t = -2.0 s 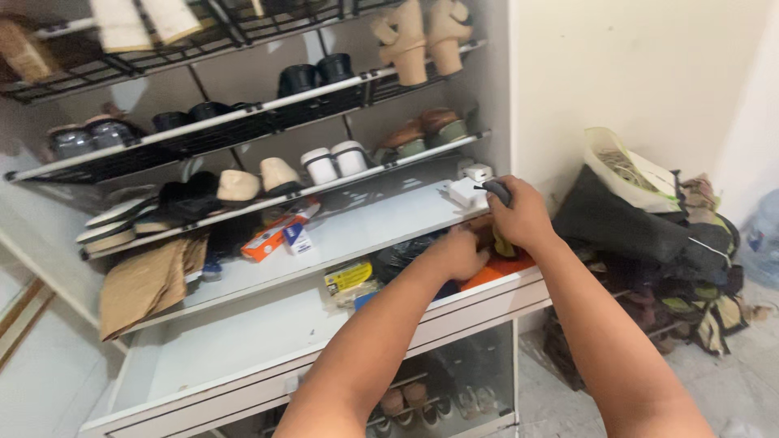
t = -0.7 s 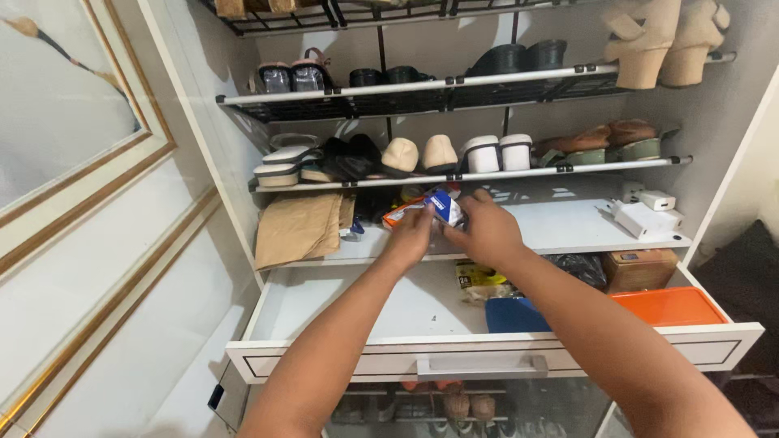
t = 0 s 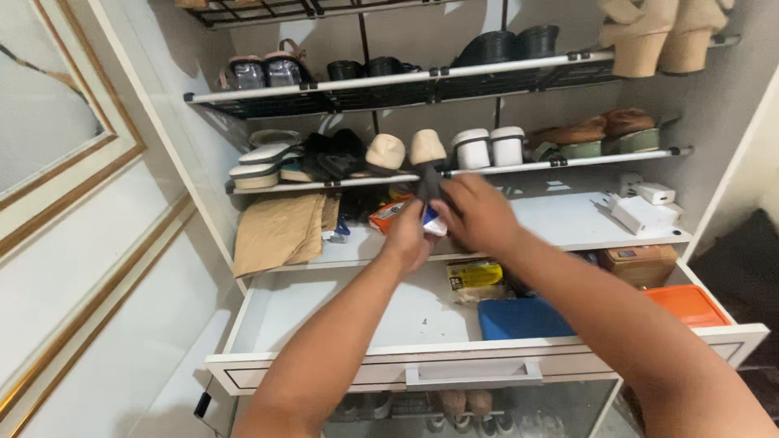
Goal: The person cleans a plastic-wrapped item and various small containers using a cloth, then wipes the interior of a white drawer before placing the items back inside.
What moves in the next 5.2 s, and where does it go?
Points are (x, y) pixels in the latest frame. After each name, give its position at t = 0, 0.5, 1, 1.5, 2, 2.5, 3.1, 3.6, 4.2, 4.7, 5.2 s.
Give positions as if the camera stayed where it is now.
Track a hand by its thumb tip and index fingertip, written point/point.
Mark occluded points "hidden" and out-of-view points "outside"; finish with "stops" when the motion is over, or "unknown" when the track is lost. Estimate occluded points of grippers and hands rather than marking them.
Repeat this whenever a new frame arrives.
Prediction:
dark grey cloth: (430, 186) (434, 202) (422, 222) (436, 206) (446, 213) (441, 202) (456, 239) (454, 236) (431, 213) (461, 192) (462, 244)
small blue and white box: (433, 220) (430, 226) (439, 207) (427, 232) (432, 228) (429, 224) (437, 217) (449, 210) (464, 202) (444, 217) (442, 211)
left hand: (423, 198)/(444, 194) (414, 203)/(438, 199) (414, 203)/(433, 201) (413, 205)/(435, 203) (420, 214)/(431, 197) (417, 212)/(427, 197) (443, 228)/(438, 191) (440, 221)/(438, 186) (455, 233)/(461, 214) (453, 232)/(444, 207) (450, 229)/(445, 193)
right hand: (438, 208)/(443, 185) (434, 235)/(437, 225) (438, 236)/(443, 228) (443, 219)/(448, 203) (440, 221)/(444, 212) (447, 210)/(452, 196) (455, 199)/(454, 197) (445, 215)/(452, 200) (432, 222)/(452, 223) (458, 190)/(469, 196) (458, 195)/(465, 200)

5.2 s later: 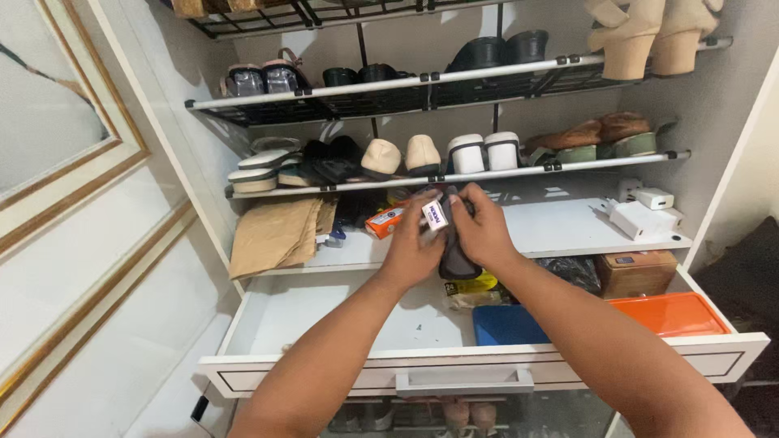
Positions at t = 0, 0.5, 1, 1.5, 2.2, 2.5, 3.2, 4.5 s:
dark grey cloth: (454, 249) (449, 251) (452, 249) (423, 221) (459, 233) (454, 230) (434, 213) (429, 216)
left hand: (443, 234)/(437, 198) (432, 234)/(432, 197) (443, 232)/(428, 195) (438, 234)/(435, 204) (445, 229)/(435, 209) (446, 228)/(436, 209) (442, 222)/(434, 200) (435, 227)/(437, 217)
right hand: (450, 200)/(457, 205) (446, 203)/(454, 203) (446, 215)/(457, 197) (430, 237)/(437, 231) (450, 205)/(453, 206) (448, 207)/(455, 211) (440, 217)/(447, 216) (437, 222)/(446, 220)

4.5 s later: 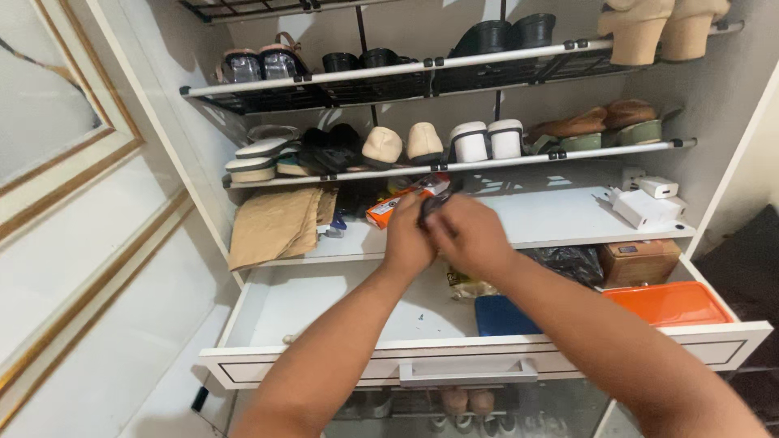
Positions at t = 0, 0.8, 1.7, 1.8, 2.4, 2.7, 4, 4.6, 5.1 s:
dark grey cloth: (433, 207) (458, 242) (429, 214) (433, 214) (463, 252) (457, 257) (452, 196) (443, 213) (436, 199)
small blue and white box: hidden (431, 192) (434, 198) (432, 199) (438, 221) (432, 222) (437, 221) (435, 199) (436, 188)
left hand: (439, 218)/(441, 208) (445, 203)/(416, 178) (420, 194)/(442, 190) (422, 196)/(442, 189) (450, 229)/(446, 193) (448, 229)/(446, 197) (428, 186)/(448, 187) (423, 190)/(444, 187) (420, 187)/(445, 186)
right hand: (441, 212)/(451, 210) (462, 190)/(454, 199) (431, 220)/(439, 211) (427, 237)/(431, 222) (449, 203)/(452, 199) (440, 216)/(441, 207) (450, 206)/(457, 198) (439, 227)/(441, 216) (440, 213)/(440, 196)

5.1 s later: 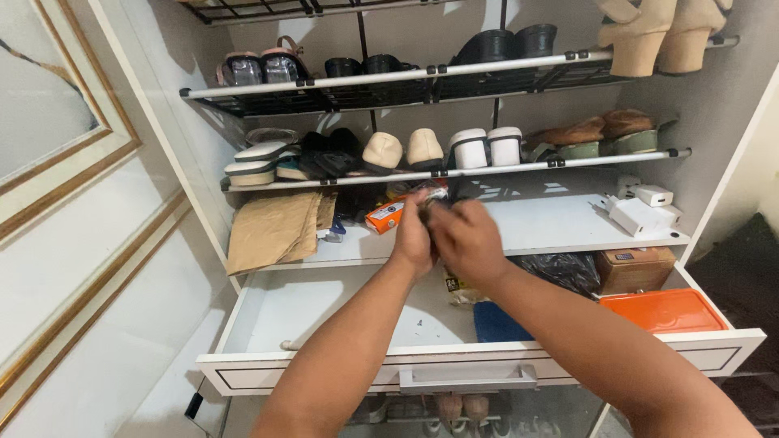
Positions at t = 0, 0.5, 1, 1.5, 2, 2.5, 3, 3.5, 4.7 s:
dark grey cloth: (436, 207) (449, 243) (426, 215) (448, 234) (452, 233) (445, 223) (452, 234) (463, 245) (466, 251)
small blue and white box: (435, 196) (434, 217) (424, 191) (433, 201) (434, 200) (435, 205) (436, 204) (445, 199) (455, 201)
left hand: (419, 195)/(444, 194) (415, 195)/(444, 196) (399, 187)/(432, 187) (416, 185)/(438, 178) (412, 186)/(433, 182) (421, 188)/(436, 192) (422, 186)/(440, 193) (465, 208)/(448, 198) (467, 225)/(445, 182)
right hand: (440, 221)/(440, 204) (445, 223)/(443, 209) (430, 239)/(426, 216) (446, 217)/(450, 198) (449, 212)/(453, 196) (452, 210)/(459, 196) (448, 215)/(459, 201) (468, 195)/(472, 199) (484, 201)/(483, 201)

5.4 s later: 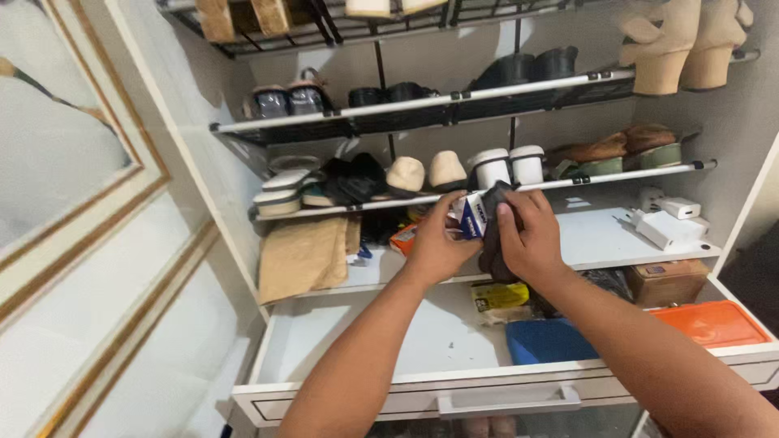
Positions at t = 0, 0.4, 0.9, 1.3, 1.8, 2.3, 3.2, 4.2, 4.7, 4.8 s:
dark grey cloth: (492, 231) (472, 229) (472, 253) (462, 243) (445, 246) (430, 229) (436, 241) (422, 241) (401, 226) (428, 227)
small blue and white box: (471, 215) (451, 213) (455, 226) (447, 211) (432, 219) (419, 215) (427, 216) (415, 217) (420, 204) (416, 214)
left hand: (481, 243)/(465, 193) (467, 235)/(450, 177) (463, 247)/(452, 193) (455, 240)/(439, 187) (438, 216)/(428, 199) (407, 201)/(426, 197) (425, 226)/(422, 197) (409, 212)/(423, 198) (401, 210)/(422, 203) (407, 207)/(423, 195)
right hand: (506, 205)/(506, 193) (464, 203)/(463, 186) (472, 217)/(473, 203) (465, 202)/(470, 188) (445, 214)/(443, 197) (427, 212)/(426, 189) (436, 194)/(433, 187) (422, 214)/(415, 205) (407, 230)/(406, 224) (427, 206)/(430, 201)

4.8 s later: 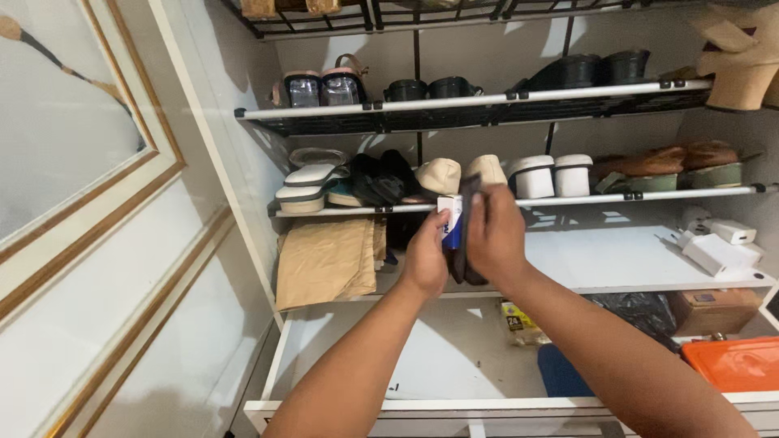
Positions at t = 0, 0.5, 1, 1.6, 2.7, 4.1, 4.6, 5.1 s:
dark grey cloth: (466, 237) (469, 253) (447, 277) (478, 255) (449, 219) (467, 259) (416, 268) (406, 220)
small blue and white box: (450, 221) (454, 228) (448, 214) (457, 212) (458, 197) (448, 217) (402, 193) (386, 198)
left hand: (441, 213)/(458, 201) (439, 208)/(445, 199) (432, 204)/(441, 204) (465, 242)/(450, 188) (462, 232)/(450, 190) (464, 226)/(440, 180) (369, 198)/(405, 173) (353, 182)/(397, 168)
right hand: (466, 213)/(469, 209) (483, 210)/(490, 200) (445, 252)/(450, 244) (482, 205)/(475, 205) (460, 227)/(454, 205) (466, 212)/(461, 189) (416, 230)/(410, 204) (404, 185)/(401, 168)

